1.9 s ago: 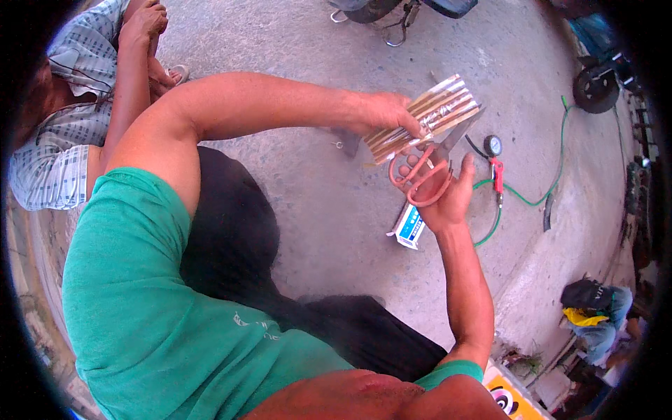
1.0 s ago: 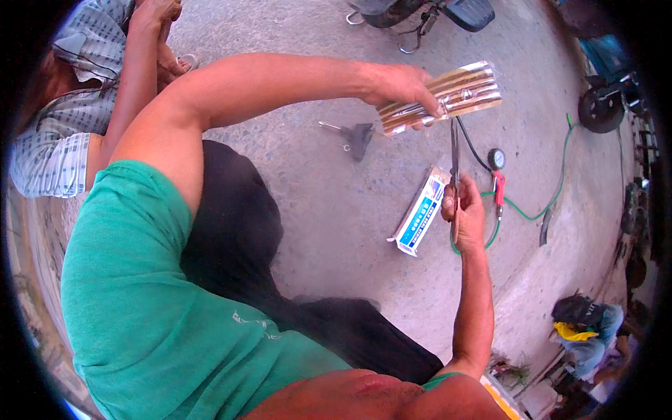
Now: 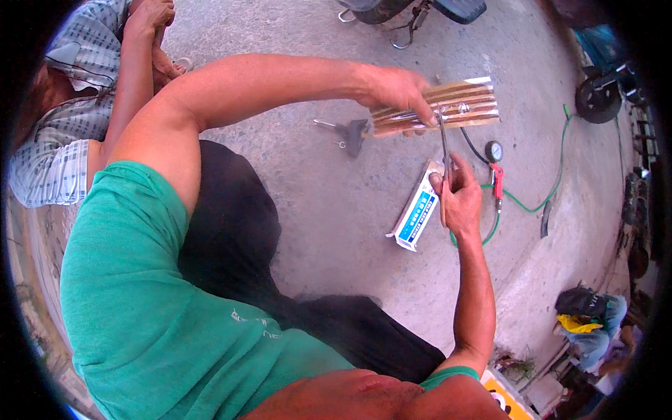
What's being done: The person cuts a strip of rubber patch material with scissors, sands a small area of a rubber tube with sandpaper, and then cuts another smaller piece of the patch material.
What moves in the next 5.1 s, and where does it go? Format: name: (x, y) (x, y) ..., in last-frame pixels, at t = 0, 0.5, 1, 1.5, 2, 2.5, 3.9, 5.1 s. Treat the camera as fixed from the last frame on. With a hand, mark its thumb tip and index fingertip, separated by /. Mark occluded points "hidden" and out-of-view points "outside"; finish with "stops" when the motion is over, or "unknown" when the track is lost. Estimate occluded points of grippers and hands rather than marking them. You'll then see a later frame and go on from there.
sheet of brown rubber patch strips: (436, 108) (445, 111) (437, 113) (432, 118) (434, 120) (434, 122) (433, 125) (430, 132)
left hand: (436, 125)/(431, 124) (446, 130)/(438, 129) (437, 131)/(429, 131) (432, 138)/(427, 138) (434, 141)/(429, 140) (431, 141)/(423, 141) (428, 144)/(424, 144) (427, 149)/(421, 149)
right hand: (431, 177)/(451, 160) (437, 174)/(450, 184) (431, 177)/(447, 188) (423, 174)/(440, 189) (422, 169)/(439, 184) (421, 174)/(439, 187) (419, 166)/(435, 173) (415, 172)/(433, 182)

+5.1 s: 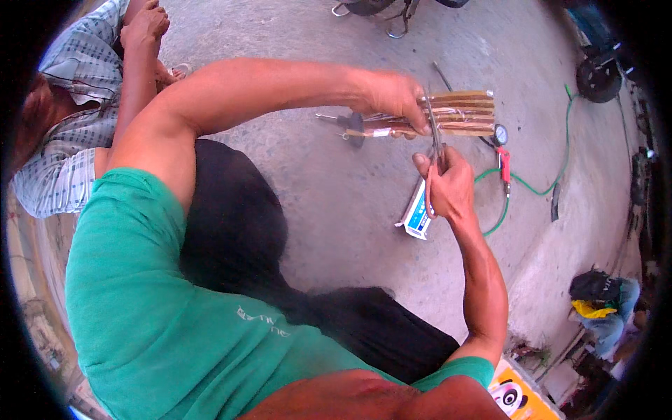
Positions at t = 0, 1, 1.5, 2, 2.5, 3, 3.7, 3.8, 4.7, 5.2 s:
red-handled scissors: (435, 149) (429, 156) (427, 153) (436, 145) (435, 143) (434, 145) (443, 138) (443, 135) (453, 130) (447, 139)
sheet of brown rubber patch strips: (428, 115) (423, 125) (424, 121) (435, 109) (436, 110) (429, 116) (431, 106) (433, 104) (441, 97) (439, 105)
left hand: (426, 133)/(420, 133) (417, 141)/(411, 138) (418, 139)/(416, 135) (424, 126)/(425, 113) (425, 125)/(425, 113) (425, 127)/(414, 122) (430, 116)/(423, 113) (431, 114)/(424, 112) (435, 109)/(431, 106) (438, 122)/(433, 121)
right hand: (416, 157)/(436, 167) (412, 166)/(432, 177) (410, 160)/(431, 159) (414, 152)/(442, 146) (414, 145)/(436, 144) (416, 151)/(435, 164) (433, 152)/(441, 148) (438, 147)/(449, 138) (452, 153)/(465, 123) (441, 155)/(454, 138)

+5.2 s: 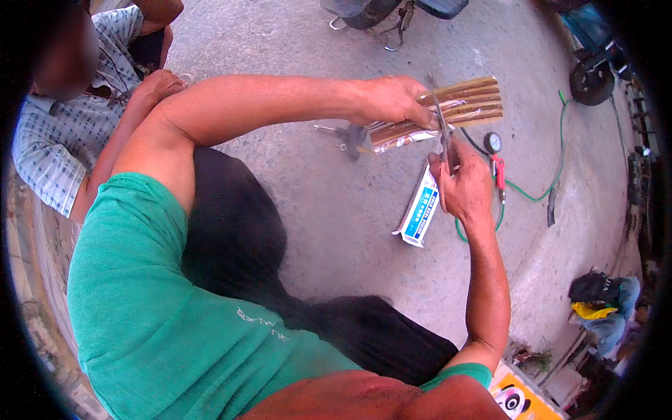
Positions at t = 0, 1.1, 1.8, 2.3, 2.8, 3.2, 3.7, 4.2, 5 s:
red-handled scissors: (444, 145) (433, 149) (418, 176) (377, 200) (368, 203) stops
sheet of brown rubber patch strips: (436, 113) (428, 118) (419, 131) (434, 122) (445, 121) (447, 122) (446, 126) (450, 122) (446, 132)
left hand: (435, 130)/(431, 129) (424, 129)/(420, 124) (418, 137)/(410, 129) (428, 132)/(424, 127) (448, 128)/(443, 127) (449, 131)/(442, 130) (450, 136)/(444, 133) (451, 133)/(446, 127) (443, 146)/(437, 140)
right hand: (438, 163)/(450, 146) (425, 170)/(438, 157) (414, 186)/(419, 176) (386, 219)/(388, 211) (459, 141)/(448, 139) (470, 143)/(455, 135) (464, 144)/(454, 138) (476, 142)/(464, 135) (489, 139)/(479, 129)

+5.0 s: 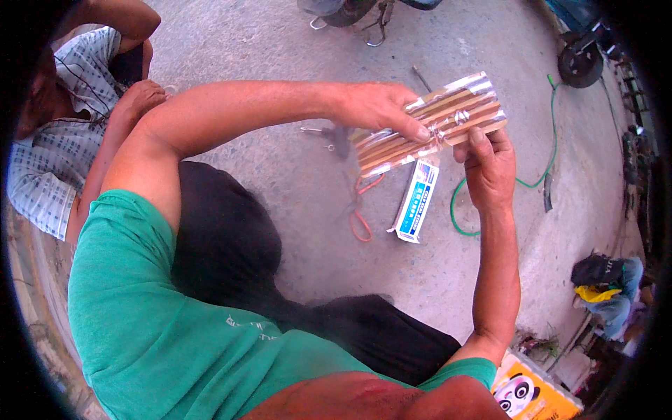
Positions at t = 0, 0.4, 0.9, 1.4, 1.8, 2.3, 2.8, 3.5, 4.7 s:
sheet of brown rubber patch strips: (430, 125) (443, 123) (434, 136) (427, 152) (424, 156) (437, 126) (463, 120) (417, 142) (423, 158)
left hand: (427, 140)/(422, 134) (452, 104)/(439, 82) (449, 125)/(447, 114) (446, 131)/(442, 123) (452, 128)/(448, 130) (450, 108)/(449, 100) (453, 117)/(456, 106) (431, 128)/(434, 116) (422, 131)/(431, 123)
right hand: (476, 129)/(465, 119) (459, 128)/(458, 130) (442, 130)/(448, 145) (459, 140)/(453, 145) (470, 142)/(456, 137) (463, 130)/(456, 129) (453, 131)/(453, 130) (444, 138)/(458, 124) (439, 144)/(448, 140)

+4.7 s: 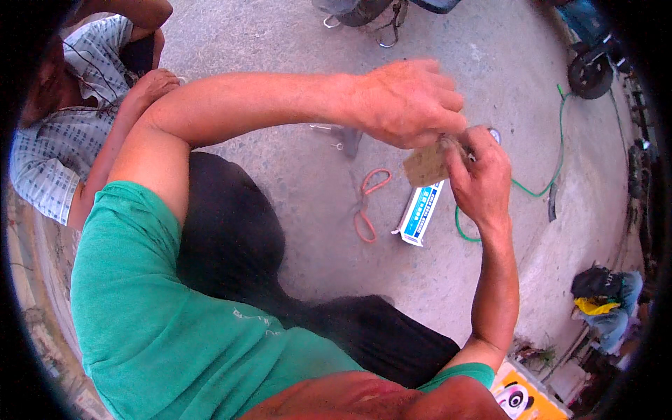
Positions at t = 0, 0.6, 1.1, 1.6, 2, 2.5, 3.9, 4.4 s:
sheet of brown rubber patch strips: (433, 161) (420, 171) (423, 152) (420, 155) (422, 160) (418, 163) (407, 148) (401, 143)
left hand: (433, 135)/(441, 127) (410, 123)/(414, 116) (434, 135)/(417, 134) (435, 134)/(419, 138) (430, 136)/(421, 136) (414, 140)/(410, 130) (393, 117)/(389, 107) (390, 100)/(384, 90)
right hand: (449, 147)/(458, 144) (431, 158)/(446, 163) (431, 154)/(445, 152) (430, 155)/(445, 156) (431, 154)/(443, 154) (425, 151)/(436, 153) (424, 181)/(432, 172) (422, 191)/(432, 180)

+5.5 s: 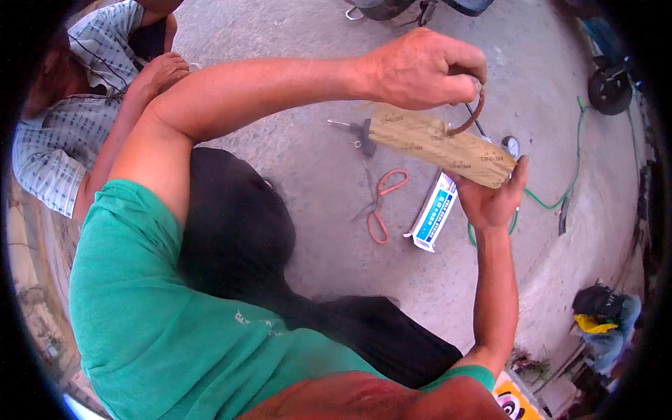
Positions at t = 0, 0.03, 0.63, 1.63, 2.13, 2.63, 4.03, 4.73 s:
sheet of brown rubber patch strips: (441, 146) (444, 146) (508, 148) (477, 171) (487, 163) (501, 158) (495, 155) (480, 182)
single brown rubber strip: (476, 113) (480, 114) (527, 113) (464, 123) (460, 119) (440, 139) (436, 132) (453, 135)
left hand: (468, 86)/(469, 82) (471, 85)/(471, 83) (514, 86)/(513, 96) (446, 89)/(451, 75) (427, 95)/(432, 81) (394, 128)/(395, 112) (400, 126)/(388, 110) (417, 125)/(417, 107)
right hand: (523, 158)/(479, 134) (524, 158)/(481, 135) (483, 140)/(488, 124) (472, 170)/(466, 149) (480, 165)/(472, 149) (475, 165)/(471, 157) (473, 167)/(469, 156) (487, 171)/(501, 163)

